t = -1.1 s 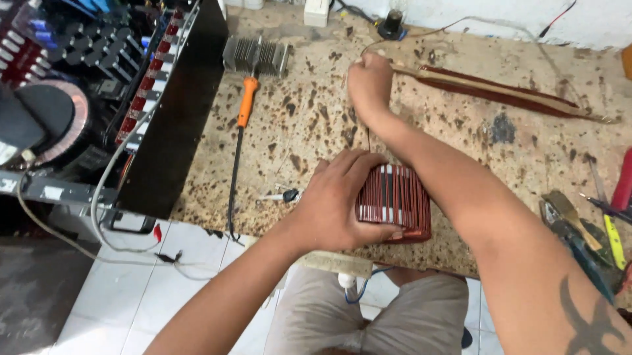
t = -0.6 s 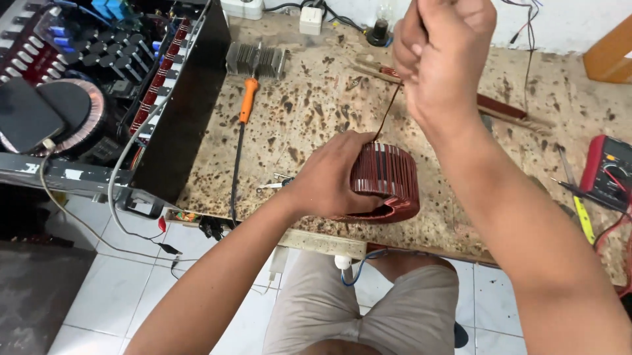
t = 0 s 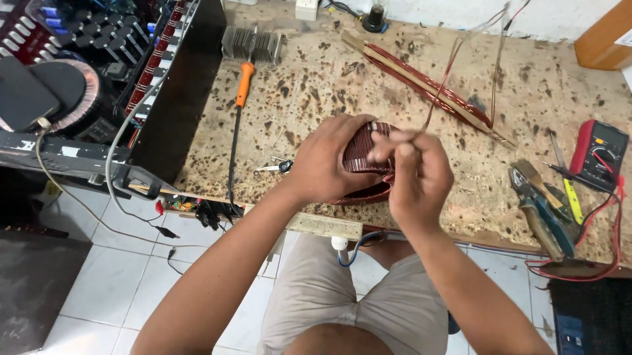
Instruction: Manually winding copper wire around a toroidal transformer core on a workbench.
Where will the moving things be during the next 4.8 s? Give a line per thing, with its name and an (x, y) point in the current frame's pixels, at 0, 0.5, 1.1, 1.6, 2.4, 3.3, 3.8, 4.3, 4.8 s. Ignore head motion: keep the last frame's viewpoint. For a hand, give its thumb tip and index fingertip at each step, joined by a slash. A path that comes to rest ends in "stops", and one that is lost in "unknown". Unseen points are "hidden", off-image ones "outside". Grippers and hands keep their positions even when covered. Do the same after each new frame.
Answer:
copper-wound toroidal transformer core: (367, 163) (378, 160) (381, 153) (387, 157) (372, 158) (355, 142) (345, 138) (370, 150) (374, 158)
wooden shuttle loaded with copper wire: (428, 88) (428, 88) (428, 88) (428, 88) (417, 84) hidden hidden hidden (357, 131)
loose strand of copper wire: (440, 89) (428, 173) (419, 157) (425, 168) (415, 154) hidden hidden hidden (295, 254)
left hand: (375, 177)/(368, 116) (378, 183)/(369, 120) (378, 189)/(373, 119) (380, 190)/(369, 119) (361, 187)/(352, 120) (359, 134)/(347, 97) (351, 117)/(341, 93) (374, 163)/(360, 100) (363, 182)/(368, 111)
right hand: (402, 148)/(388, 140) (395, 239)/(381, 233) (360, 222)/(355, 221) (362, 226)/(352, 224) (462, 115)/(474, 106) unknown

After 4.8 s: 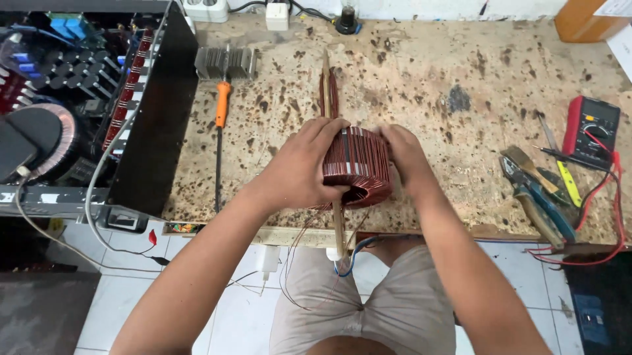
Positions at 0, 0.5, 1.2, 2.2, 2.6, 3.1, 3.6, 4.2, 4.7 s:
copper-wound toroidal transformer core: (354, 168) (340, 165) (345, 167) (342, 162) (353, 178) (339, 217) (341, 220) (342, 180) (344, 159)
wooden shuttle loaded with copper wire: (332, 143) (401, 79) (447, 72) stops
loose strand of copper wire: (287, 271) (298, 248) (428, 67) (328, 108) (338, 85) (382, 109) (372, 105) (412, 86) (426, 156)
left hand: (345, 192)/(341, 121) (327, 196)/(323, 124) (337, 195)/(327, 126) (340, 191)/(325, 128) (346, 208)/(337, 147) (338, 236)/(349, 230) (336, 238)/(348, 235) (344, 197)/(316, 149) (338, 186)/(313, 116)
right hand: (379, 128)/(372, 135) (374, 86)/(394, 85) outside (317, 57)/(316, 60) (334, 120)/(331, 127) (356, 175)/(350, 171) (348, 181)/(346, 176) (343, 132)/(331, 139) (347, 206)/(332, 201)

